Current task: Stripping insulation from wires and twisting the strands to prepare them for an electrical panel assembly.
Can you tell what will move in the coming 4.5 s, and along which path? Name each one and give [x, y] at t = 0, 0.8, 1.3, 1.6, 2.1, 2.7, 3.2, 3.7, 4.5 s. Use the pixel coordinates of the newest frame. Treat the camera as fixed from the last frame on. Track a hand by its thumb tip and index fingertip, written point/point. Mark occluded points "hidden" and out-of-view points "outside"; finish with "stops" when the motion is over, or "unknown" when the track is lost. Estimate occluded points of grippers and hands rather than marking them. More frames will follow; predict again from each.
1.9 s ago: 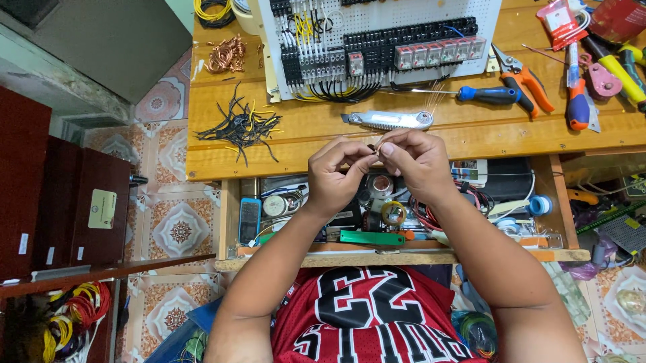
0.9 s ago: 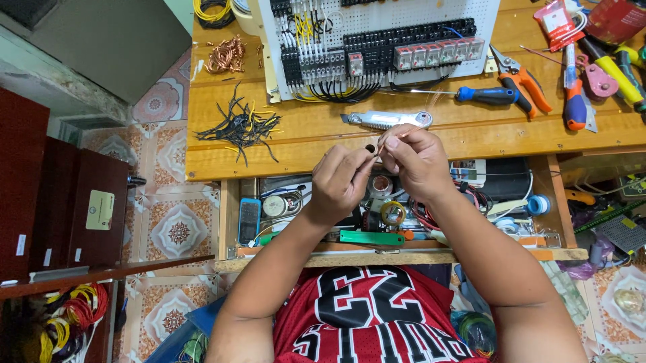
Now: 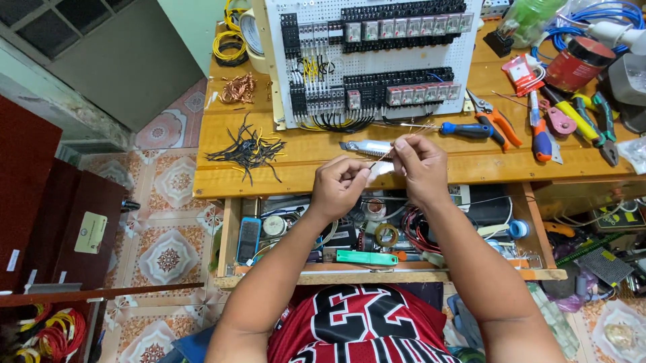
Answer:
silver utility knife: [378, 148] [376, 150] [385, 158] [367, 167] stops
black wire with exposed copper strands: [376, 163] [331, 165] [332, 153] [346, 152] stops
left hand: [365, 171]/[368, 167] [331, 147]/[331, 143] [333, 148]/[341, 140] [346, 160]/[352, 143] [351, 161]/[351, 144] [352, 158]/[351, 143] [351, 161]/[352, 147] [350, 159]/[350, 150] [349, 161]/[349, 152]
right hand: [398, 140]/[396, 145] [372, 161]/[372, 137] [383, 168]/[385, 147] [364, 175]/[358, 152] stops

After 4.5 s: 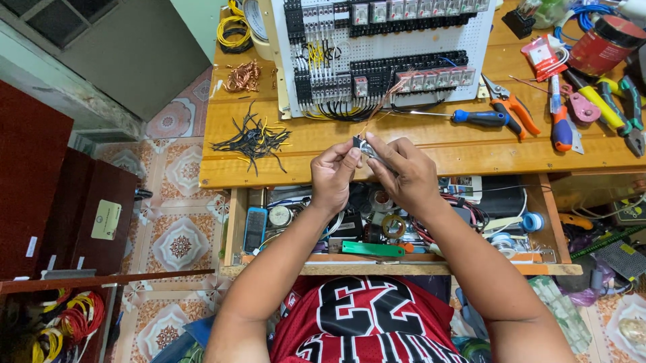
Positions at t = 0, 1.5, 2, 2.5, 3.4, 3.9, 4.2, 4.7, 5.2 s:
silver utility knife: [374, 155] [374, 153] [371, 154] [378, 143] [422, 144] stops
black wire with exposed copper strands: [357, 143] [359, 140] [327, 143] [286, 153] [252, 164] [270, 169] [290, 148] [290, 151] [301, 141]
left hand: [358, 150]/[357, 141] [358, 148]/[357, 142] [327, 133]/[331, 122] [278, 122]/[279, 106] [200, 122]/[199, 117] [255, 127]/[258, 125] [288, 139]/[289, 137] [248, 122]/[252, 124] [290, 133]/[299, 129]
right hand: [373, 161]/[370, 139] [371, 159]/[370, 137] [368, 160]/[368, 139] [373, 149]/[370, 124] [396, 148]/[396, 136] [308, 158]/[302, 137] [300, 133]/[299, 131] [299, 141]/[302, 145] [315, 126]/[314, 129]

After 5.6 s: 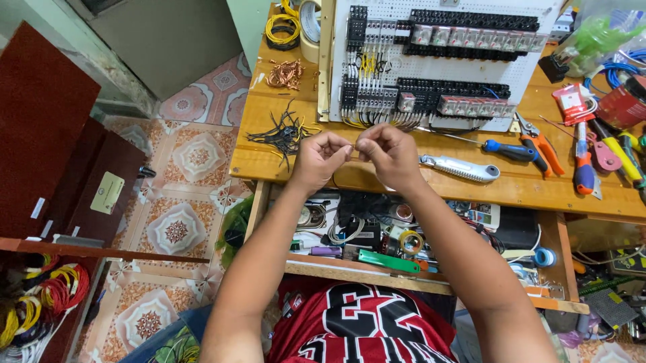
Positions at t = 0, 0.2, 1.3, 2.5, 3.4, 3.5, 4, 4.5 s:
black wire with exposed copper strands: [352, 149] [353, 151] [347, 147] [366, 153] [364, 158] stops
left hand: [351, 148]/[352, 143] [353, 147]/[354, 144] [350, 147]/[351, 143] [364, 155]/[366, 149] [364, 163]/[368, 161] [364, 162]/[370, 162] [361, 156]/[363, 156] [366, 160]/[371, 159]
right hand: [359, 141]/[360, 143] [357, 147]/[359, 153] [378, 152]/[387, 160] [371, 153]/[372, 152] [367, 167]/[369, 166] [365, 166]/[367, 164] [372, 159]/[367, 156] [373, 162]/[371, 160]

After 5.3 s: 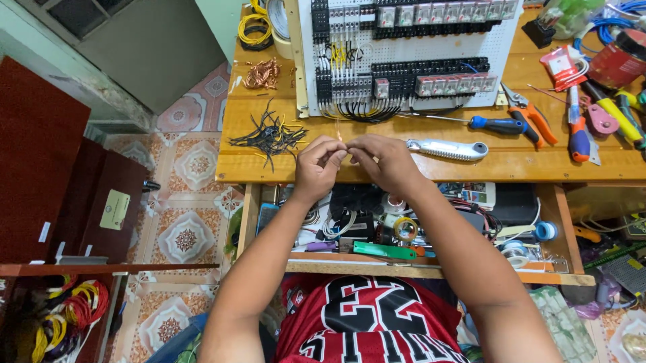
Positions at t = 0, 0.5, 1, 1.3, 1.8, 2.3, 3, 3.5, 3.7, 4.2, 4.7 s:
silver utility knife: [446, 149] [446, 149] [446, 149] [446, 149] [446, 149] [446, 149] [446, 149] [432, 140] [450, 132] [421, 151] [415, 156]
black wire with exposed copper strands: [345, 147] [348, 148] [351, 148] [351, 150] [350, 152] [350, 149] [334, 152] [350, 143] [367, 138] [391, 146] [390, 143]
left hand: [343, 147]/[346, 149] [343, 148]/[348, 148] [349, 150]/[353, 148] [349, 150]/[353, 151] [346, 148]/[351, 149] [348, 148]/[352, 149] [329, 142]/[333, 139] [347, 124]/[352, 121] [365, 123]/[369, 121] [391, 145]/[392, 139] [389, 145]/[391, 139]
right hand: [351, 147]/[347, 146] [353, 146]/[349, 147] [355, 150]/[355, 152] [355, 146]/[350, 151] [356, 147]/[350, 151] [355, 147]/[352, 150] [394, 137]/[392, 132] [424, 147]/[426, 132] [437, 134]/[439, 119] [408, 153]/[401, 136] [407, 161]/[399, 142]

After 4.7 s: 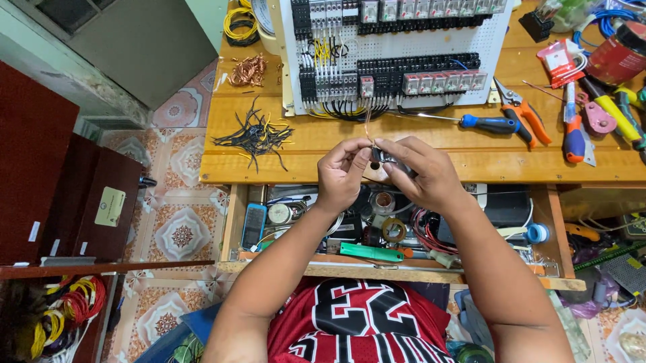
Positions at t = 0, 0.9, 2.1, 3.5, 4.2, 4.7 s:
right hand: [387, 165]/[378, 145] [387, 164]/[379, 145] [393, 153]/[383, 131] [379, 163]/[373, 145] stops

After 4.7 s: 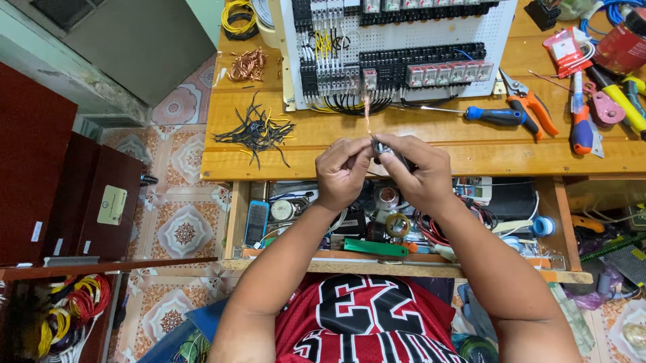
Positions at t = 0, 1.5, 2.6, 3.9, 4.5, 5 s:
silver utility knife: [394, 156] [437, 135] stops
black wire with exposed copper strands: [370, 141] [384, 145] [386, 149] [372, 135] [379, 145] [366, 151]
left hand: [371, 146]/[372, 141] [381, 147]/[385, 145] [384, 153]/[389, 148] [365, 139]/[368, 145] [377, 151]/[380, 146] [367, 140]/[372, 140]
right hand: [379, 153]/[374, 137] [390, 145]/[387, 143] [391, 146]/[391, 145] [274, 154]/[290, 154] [396, 130]/[389, 123] [375, 163]/[365, 164]

